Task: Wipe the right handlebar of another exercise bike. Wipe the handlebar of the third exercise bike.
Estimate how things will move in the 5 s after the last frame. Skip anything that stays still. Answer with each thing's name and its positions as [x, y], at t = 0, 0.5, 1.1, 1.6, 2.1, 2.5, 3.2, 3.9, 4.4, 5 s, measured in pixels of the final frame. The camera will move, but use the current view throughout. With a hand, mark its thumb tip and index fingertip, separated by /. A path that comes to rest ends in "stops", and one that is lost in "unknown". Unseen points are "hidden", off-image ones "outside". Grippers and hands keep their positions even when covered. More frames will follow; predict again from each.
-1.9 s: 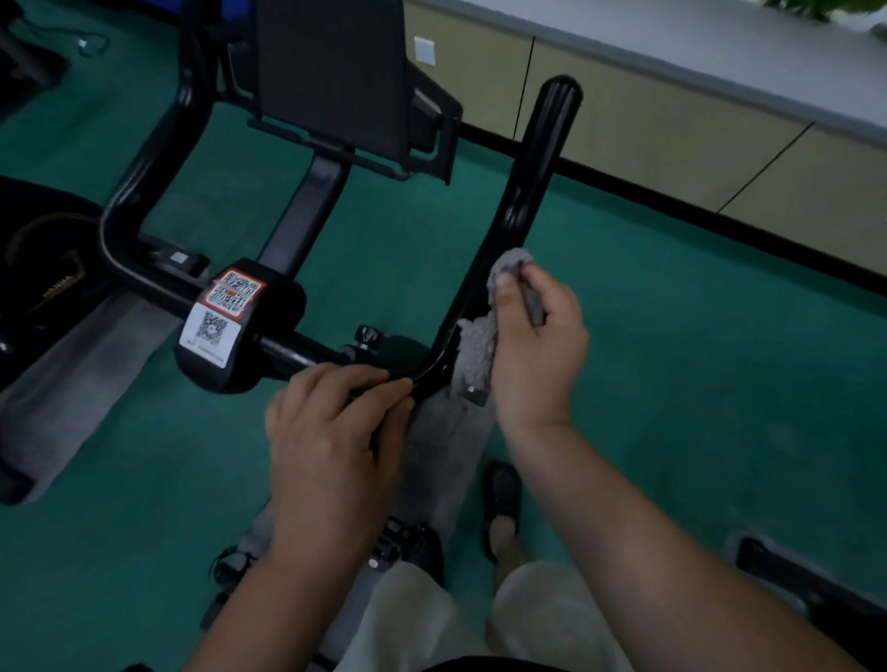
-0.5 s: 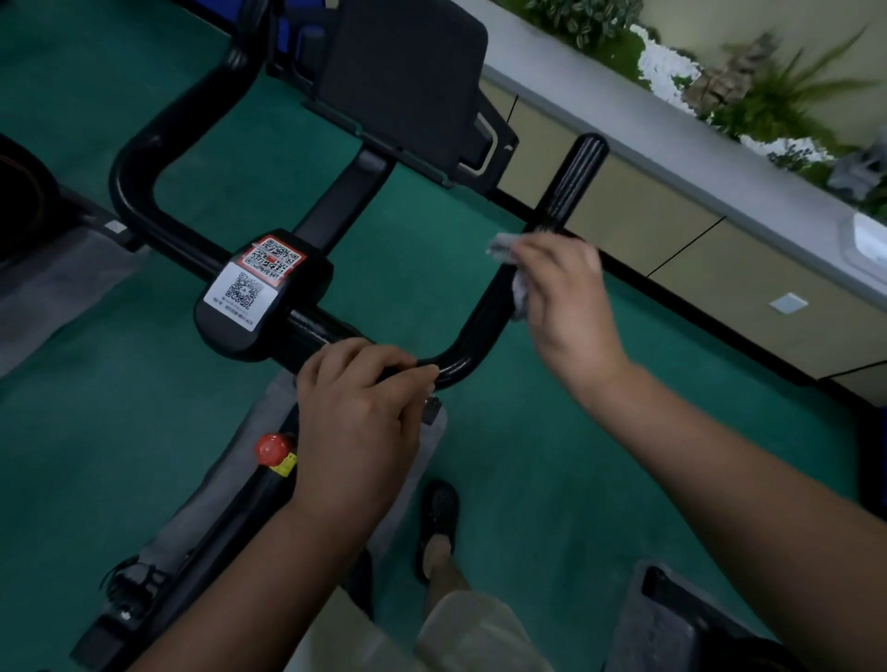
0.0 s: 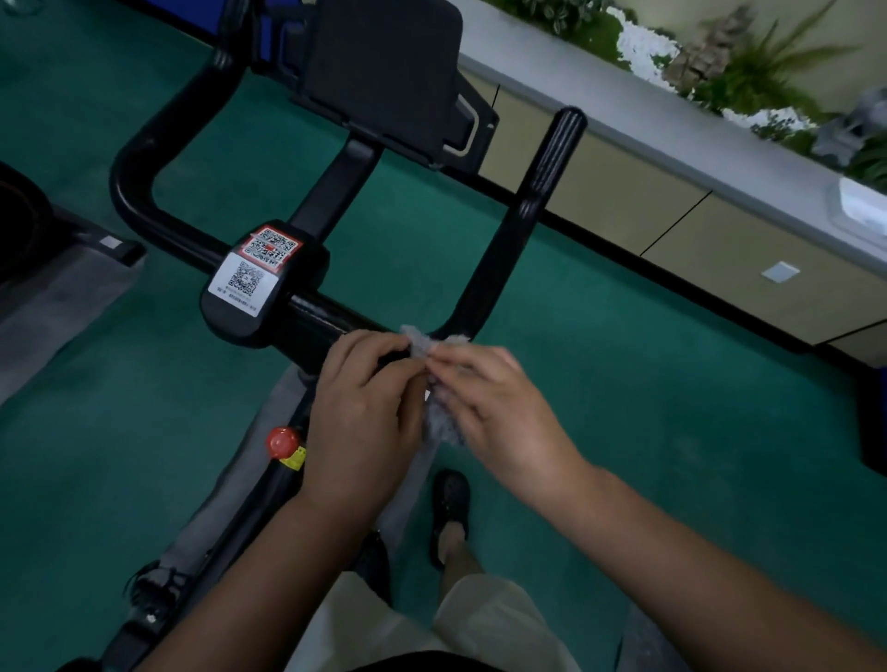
gray cleaning cloth: [438, 388] [590, 531] outside outside outside outside outside outside outside outside
left hand: [408, 373]/[412, 361] [526, 494]/[515, 474] outside outside outside outside outside outside outside outside
right hand: [446, 388]/[434, 360] [573, 536]/[599, 485] outside outside outside outside outside outside outside outside

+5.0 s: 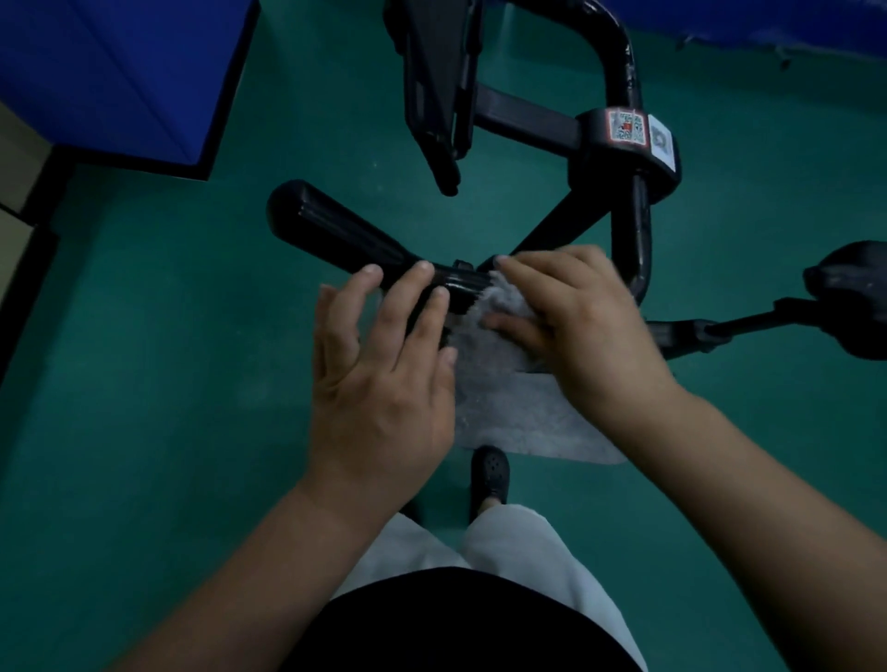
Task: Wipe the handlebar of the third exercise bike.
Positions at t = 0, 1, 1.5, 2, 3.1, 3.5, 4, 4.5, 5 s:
gray cleaning cloth: [496, 316] [563, 321] [628, 285] [628, 237] [616, 240] [636, 215] [639, 180] [643, 215] [639, 261]
left hand: [441, 344]/[427, 295] [535, 349]/[517, 309] [561, 324]/[535, 311] [593, 316]/[570, 307] [607, 308]/[598, 306] [597, 306]/[575, 315] [599, 309]/[577, 314] [581, 331]/[571, 302] [560, 332]/[558, 307]
right hand: [485, 308]/[502, 257] [562, 326]/[558, 281] [647, 251]/[640, 244] [644, 250]/[636, 243] [637, 235]/[623, 236] [646, 219]/[641, 218] [662, 183]/[651, 176] [655, 214]/[655, 222] [648, 259]/[642, 250]

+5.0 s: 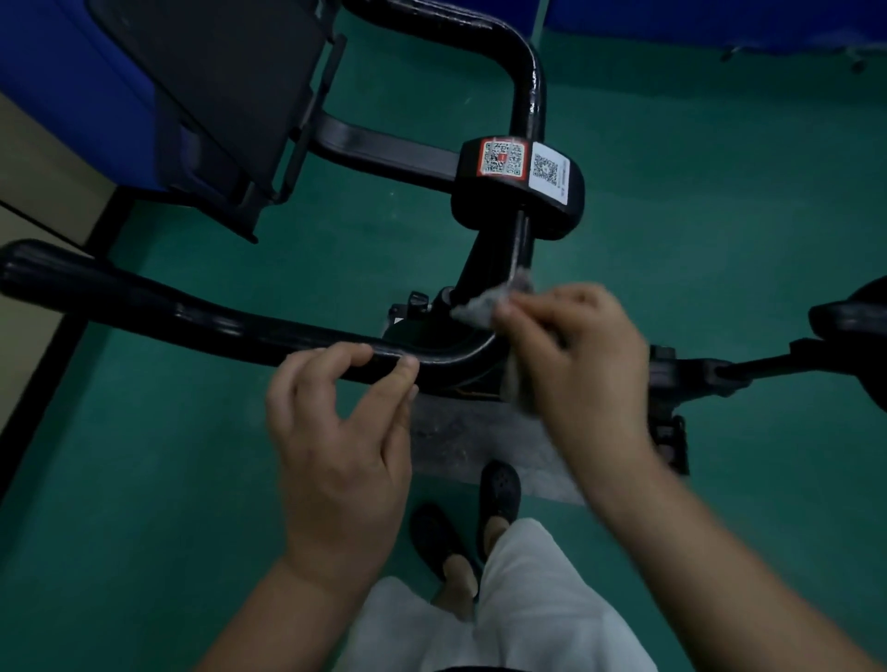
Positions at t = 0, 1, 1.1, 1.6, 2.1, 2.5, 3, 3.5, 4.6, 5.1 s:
gray cleaning cloth: [493, 308] [281, 338] [328, 351] [209, 340] [100, 302] [77, 307] [242, 346] [330, 365] [490, 261] [553, 228]
left hand: [394, 387]/[393, 358] [300, 396]/[278, 358] [286, 392]/[270, 357] [136, 363]/[96, 322] [91, 354]/[27, 301] [103, 344]/[28, 294] [140, 334]/[52, 296] [198, 340]/[162, 317] [465, 359]/[445, 348] [512, 300]/[494, 303]
right hand: [499, 306]/[502, 295] [305, 356]/[293, 332] [365, 374]/[341, 341] [240, 353]/[226, 335] [119, 322]/[119, 308] [91, 326]/[103, 314] [259, 367]/[266, 356] [341, 375]/[347, 372] [507, 272]/[495, 258] [583, 232]/[559, 222]

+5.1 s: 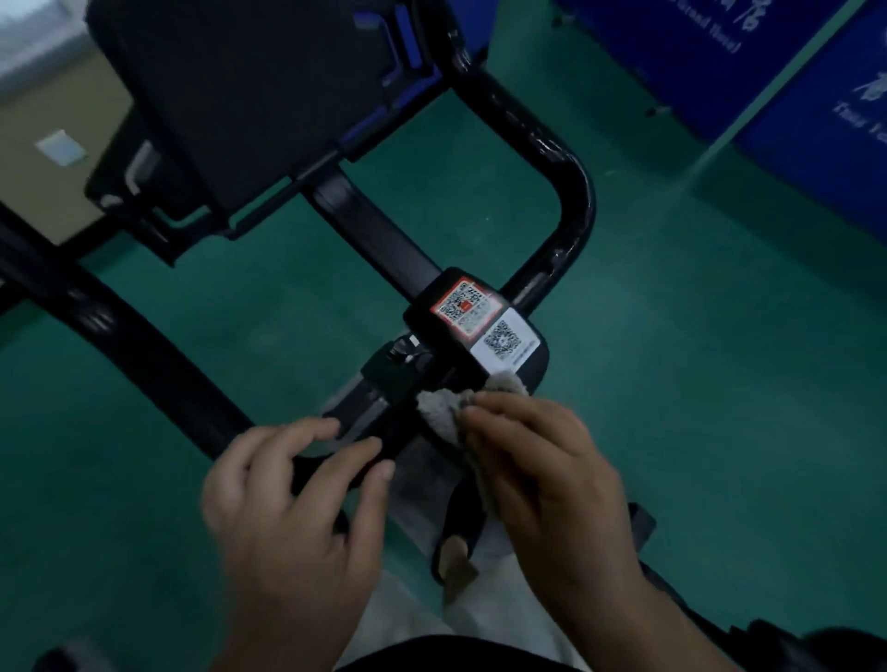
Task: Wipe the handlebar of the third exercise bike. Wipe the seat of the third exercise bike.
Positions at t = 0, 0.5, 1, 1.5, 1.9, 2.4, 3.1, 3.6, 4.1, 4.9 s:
gray cleaning cloth: [455, 412] [428, 396] [367, 414] [272, 447] outside outside outside [849, 667] outside [847, 660]
left hand: [373, 453]/[362, 441] [400, 490]/[387, 437] [316, 561]/[298, 499] [308, 589]/[279, 520] [519, 671]/[524, 620] outside outside/[787, 657] outside/[775, 636] [760, 665]/[759, 623] outside/[768, 620]
right hand: [479, 434]/[466, 407] [418, 437]/[418, 408] [348, 468]/[335, 458] [282, 511]/[275, 505] outside outside outside outside/[853, 670] outside [865, 667]/[843, 656]

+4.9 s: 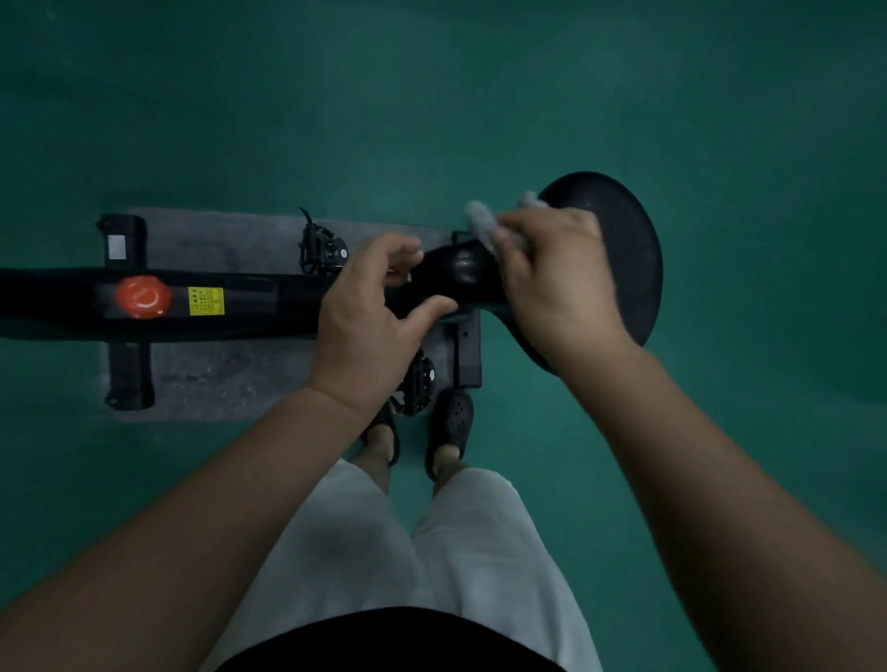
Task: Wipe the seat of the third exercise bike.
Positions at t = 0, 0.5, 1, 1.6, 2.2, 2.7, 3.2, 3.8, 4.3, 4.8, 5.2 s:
gray cleaning cloth: [491, 226] [529, 206] [612, 200] [639, 262] [610, 337] [576, 309] [627, 236] [499, 221] [550, 204] [577, 192] [557, 228]
left hand: [451, 303]/[414, 250] [488, 291]/[470, 251] [486, 294]/[471, 254] [488, 295]/[476, 255] [486, 294]/[473, 255] [489, 295]/[474, 254] [492, 295]/[476, 254] [465, 301]/[432, 261] [481, 306]/[437, 282] [620, 359]/[584, 345] [623, 357]/[584, 352]
right hand: [499, 219]/[493, 225] [558, 210]/[545, 204] [623, 214]/[618, 195] [649, 270]/[659, 252] [590, 353]/[620, 337] [580, 331]/[584, 304] [652, 247]/[658, 221] [495, 278]/[481, 241] [591, 255]/[560, 209] [585, 178]/[588, 192] [580, 231]/[562, 228]

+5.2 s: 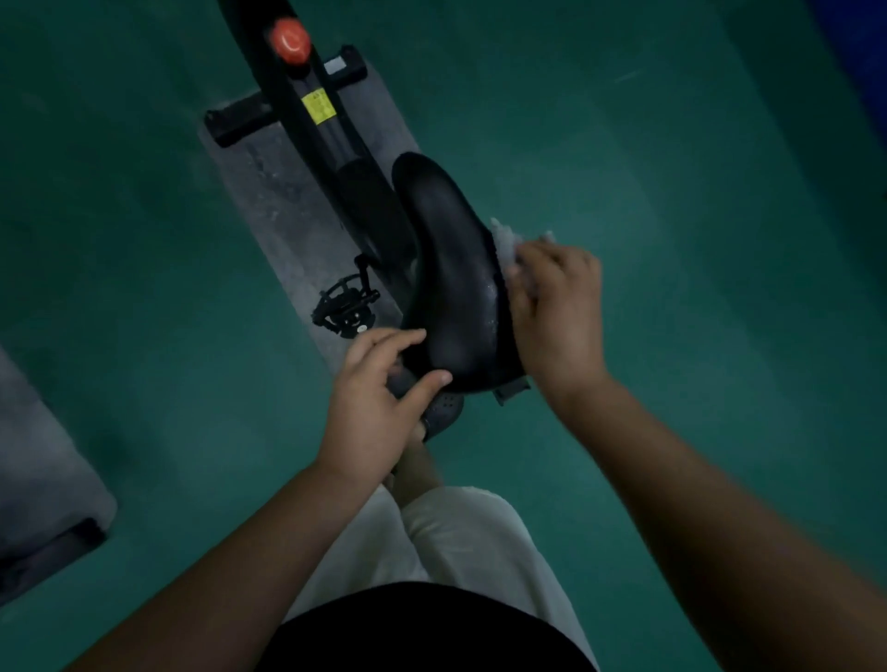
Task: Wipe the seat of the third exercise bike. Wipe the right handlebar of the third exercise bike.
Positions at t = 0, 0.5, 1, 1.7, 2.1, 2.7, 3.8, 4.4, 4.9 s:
gray cleaning cloth: [511, 249] [454, 316] [573, 275] [842, 139] outside outside outside outside outside
left hand: [444, 376]/[427, 332] [457, 387]/[430, 348] [498, 347]/[462, 323] [739, 188]/[684, 185] [743, 1]/outside outside outside outside outside
right hand: [521, 268]/[516, 258] [471, 349]/[466, 328] [581, 274]/[569, 272] [829, 145]/[815, 120] outside outside outside outside outside

